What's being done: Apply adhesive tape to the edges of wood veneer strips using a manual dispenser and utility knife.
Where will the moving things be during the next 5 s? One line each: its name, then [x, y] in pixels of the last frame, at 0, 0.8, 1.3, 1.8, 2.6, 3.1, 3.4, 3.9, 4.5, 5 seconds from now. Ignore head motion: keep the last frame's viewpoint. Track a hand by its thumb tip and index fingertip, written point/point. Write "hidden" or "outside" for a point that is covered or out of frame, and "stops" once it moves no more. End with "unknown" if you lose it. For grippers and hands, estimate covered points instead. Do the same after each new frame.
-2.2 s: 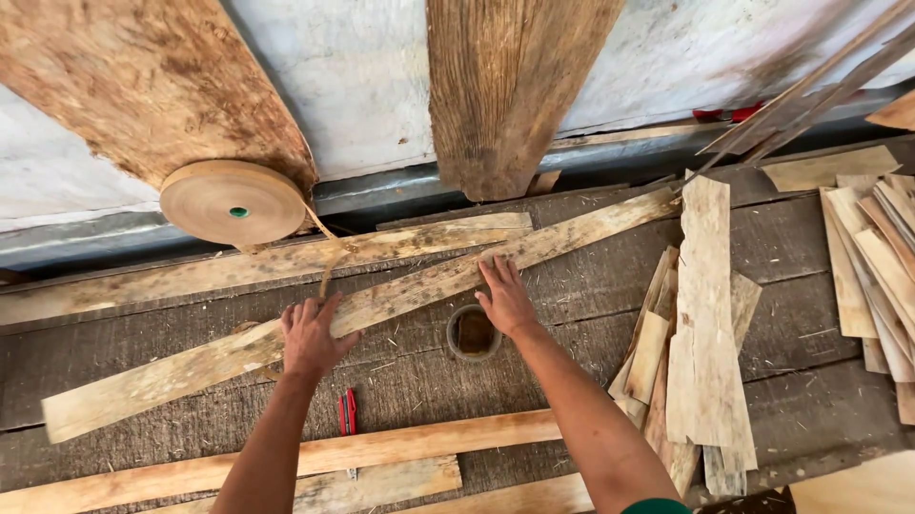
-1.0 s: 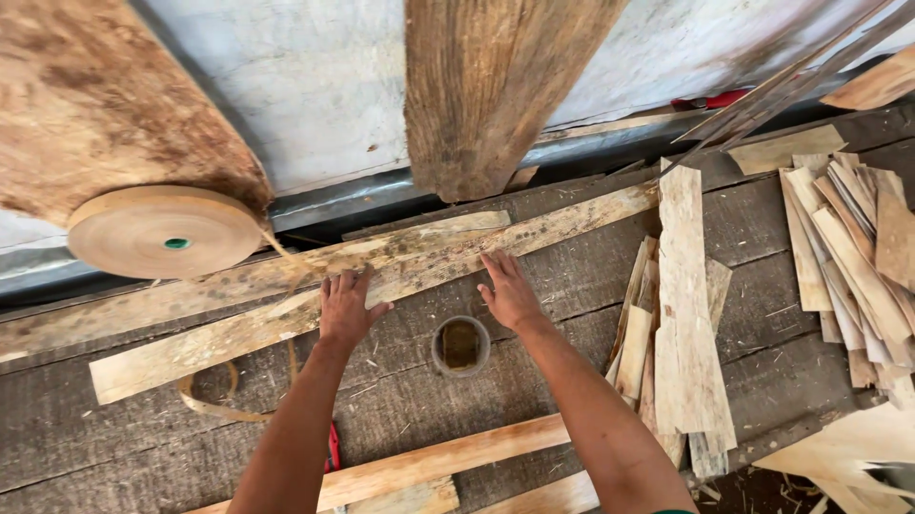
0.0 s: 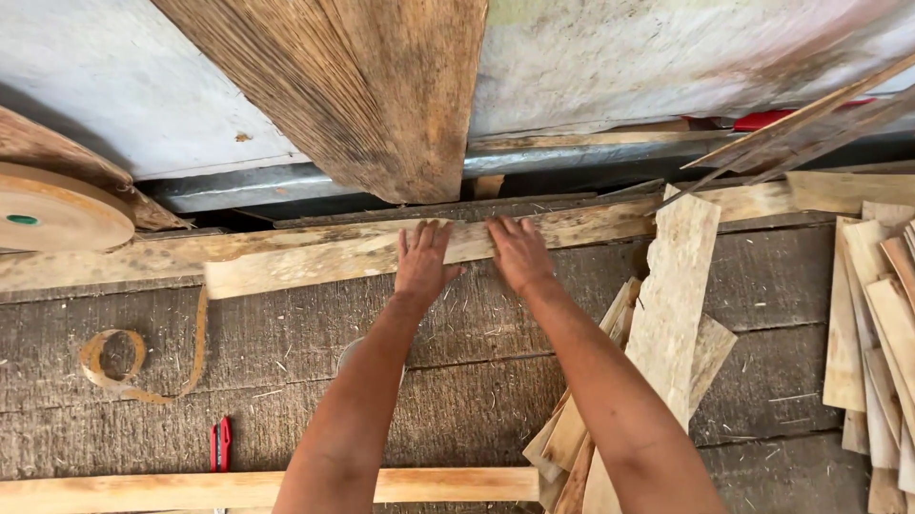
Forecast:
dark-speckled pale veneer strip: [515, 234] [625, 225] [715, 210] [727, 211] [738, 214] [734, 209] [735, 207] [741, 209] [742, 215] [746, 224]
left hand: [462, 272]/[446, 220] [482, 262]/[472, 217] [462, 251]/[429, 217] [472, 259]/[457, 223] [459, 259]/[445, 231] [424, 253]/[378, 237] [381, 258]/[321, 255] [383, 259]/[321, 255] [350, 264]/[295, 260] [348, 273]/[308, 262]
right hand: [499, 254]/[490, 218] [502, 261]/[499, 213] [550, 248]/[548, 204] [520, 261]/[523, 215] [516, 256]/[523, 215] [515, 252]/[521, 218] [502, 253]/[512, 213] [506, 252]/[508, 210] [481, 263]/[484, 219] [450, 284]/[446, 254]

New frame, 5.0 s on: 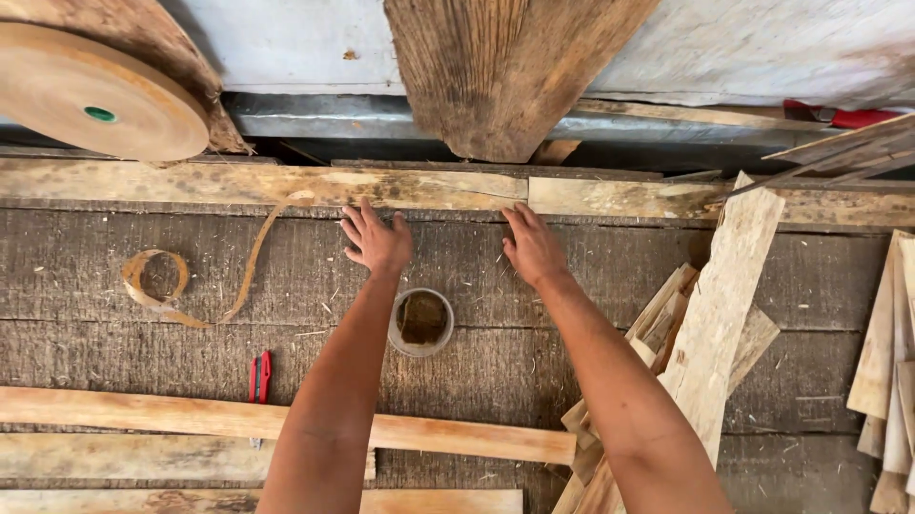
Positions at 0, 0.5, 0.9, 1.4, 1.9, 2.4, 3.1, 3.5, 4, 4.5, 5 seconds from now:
long orange veneer strip: [243, 420] [243, 420] [206, 411] [203, 408] [242, 406] [228, 385] [226, 360] [218, 353] stops
grey-stained veneer strip: [122, 457] [122, 457] [122, 457] [122, 457] [122, 457] [122, 457] [122, 457] [99, 444] [93, 466] [169, 485] outside
bundle of veneer offcuts: [703, 354] [703, 354] [703, 354] [703, 354] [703, 354] [703, 354] [703, 354] [703, 354] [703, 354] [703, 354] [678, 364]
left hand: [399, 216]/[358, 198] [355, 279]/[338, 254] [342, 433]/[333, 402] [310, 451]/[305, 442] [320, 488]/[311, 428] [298, 439]/[305, 402] [292, 423]/[290, 388] [322, 496]/[317, 446] [338, 484]/[330, 456] [419, 485]/[411, 466] [548, 474]/[529, 448]
right hand: [506, 239]/[507, 207] [512, 308]/[524, 281] [416, 452]/[432, 419] [423, 456]/[435, 452] [403, 477]/[432, 461] [408, 463]/[432, 422] [412, 440]/[429, 397] [440, 462]/[454, 424] [527, 484]/[536, 449] [565, 502]/[564, 456] [663, 475]/[672, 444]

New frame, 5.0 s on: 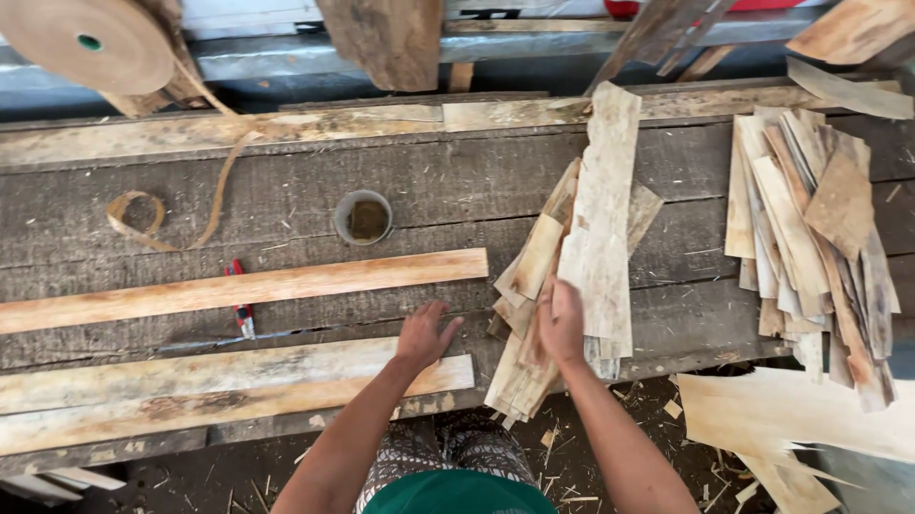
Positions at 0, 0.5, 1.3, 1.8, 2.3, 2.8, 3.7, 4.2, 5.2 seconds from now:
grey-stained veneer strip: [179, 374] [220, 374] [220, 374] [220, 374] [220, 374] [220, 374] [187, 380] [168, 393] [221, 394]
bundle of veneer offcuts: [579, 257] [576, 261] [566, 262] [564, 261] [571, 259] [626, 219] stops
left hand: [459, 321]/[445, 309] [527, 294]/[490, 285] [540, 288]/[523, 285] [530, 280]/[525, 288] [535, 270]/[533, 286] [508, 224]/[496, 208] [387, 354]/[371, 334] [345, 389]/[333, 347] [315, 394]/[304, 351]
right hand: [544, 299]/[548, 276] [607, 292]/[633, 292] [585, 281]/[596, 288] [577, 278]/[583, 281] [584, 276]/[581, 272] [593, 247]/[604, 239] [546, 269]/[544, 270] [394, 382]/[384, 343] [437, 363]/[436, 324]

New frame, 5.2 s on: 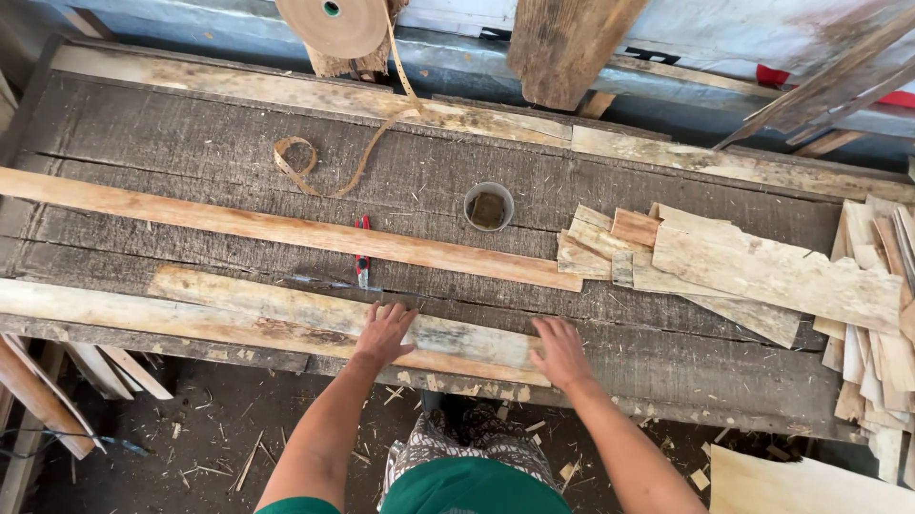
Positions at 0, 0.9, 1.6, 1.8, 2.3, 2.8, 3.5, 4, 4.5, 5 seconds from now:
long orange veneer strip: [279, 231] [279, 231] [279, 231] [279, 231] [284, 232] [297, 231] stops
grey-stained veneer strip: [357, 320] [483, 340] [514, 340] [504, 340] [504, 340] [506, 340] [530, 352] [582, 366] [623, 376] [640, 381]
left hand: [413, 350]/[413, 309] [410, 356]/[417, 307] [454, 353]/[458, 310] [447, 354]/[448, 315] [430, 330]/[424, 303] [426, 329]/[423, 305] [436, 364]/[436, 324] [453, 371]/[452, 323] [462, 377]/[459, 335] [472, 377]/[472, 338]
right hand: [530, 351]/[536, 316] [550, 377]/[555, 328] [484, 359]/[486, 312] [480, 350]/[489, 311] [480, 280]/[486, 243] [482, 292]/[485, 259] [462, 365]/[466, 322] [507, 382]/[513, 337] [529, 387]/[541, 349] [517, 386]/[523, 344]

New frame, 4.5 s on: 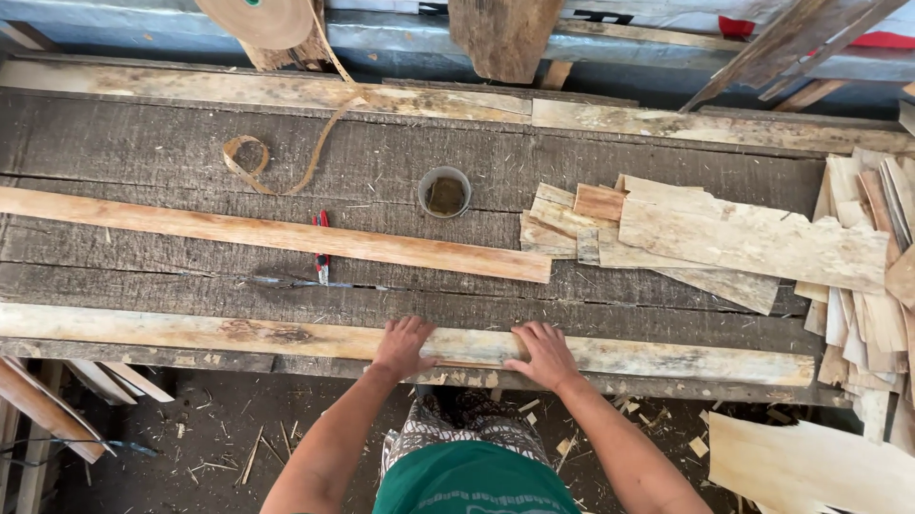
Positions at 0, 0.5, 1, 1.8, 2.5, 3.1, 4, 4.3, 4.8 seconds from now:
grey-stained veneer strip: [593, 356] [613, 360] [618, 355] [636, 355] [653, 361] [701, 362] [744, 371] [746, 370] [752, 373]
left hand: [437, 364]/[432, 323] [444, 364]/[443, 325] [446, 362]/[449, 322] [470, 370]/[467, 329] [492, 364]/[492, 339] [525, 368]/[520, 330] [577, 374]/[570, 336] [575, 373]/[569, 338] [558, 370]/[569, 340]
right hand: [504, 371]/[516, 331] [491, 370]/[496, 327] [496, 366]/[501, 326] [514, 372]/[518, 331] [581, 378]/[587, 338] [610, 380]/[616, 344] [623, 378]/[630, 348] stops

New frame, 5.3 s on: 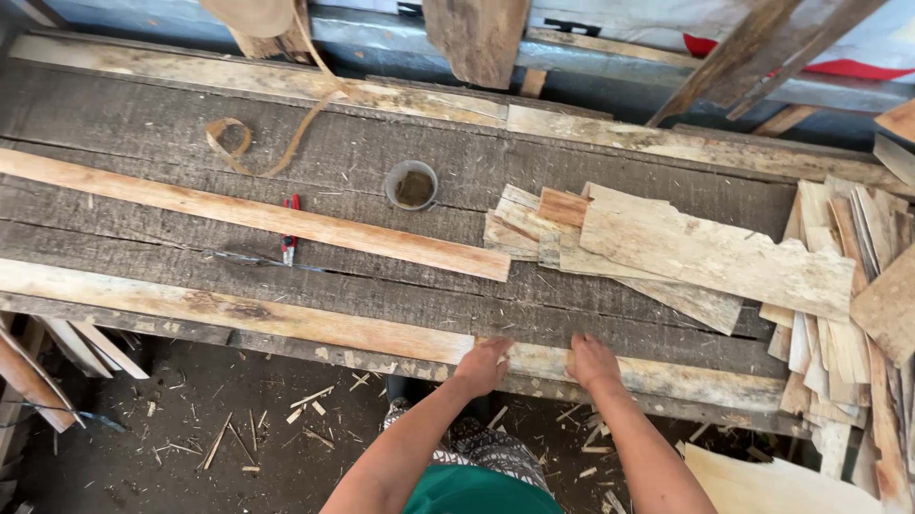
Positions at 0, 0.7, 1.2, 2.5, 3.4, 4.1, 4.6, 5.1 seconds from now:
long orange veneer strip: [217, 207] [217, 207] [217, 207] [217, 207] [211, 202] [174, 222] [230, 247] [280, 250]
grey-stained veneer strip: [665, 378] [616, 366] [606, 360] [574, 348] stops
red utility knife: [290, 228] [290, 228] [290, 228] [290, 228] [292, 241] [336, 242] [356, 232] [339, 245]
left hand: [506, 364]/[510, 340] [356, 315]/[345, 285] [343, 317]/[334, 284] [260, 249]/[259, 238] [249, 228]/[256, 195] [235, 236]/[231, 197] [260, 259]/[245, 227] [256, 261]/[252, 263]
right hand: [568, 371]/[577, 345] [489, 325]/[500, 295] [472, 323]/[495, 291] [316, 260]/[329, 248] [295, 241]/[309, 231] [318, 239]/[331, 240] [353, 204]/[357, 202] [321, 228]/[320, 239]

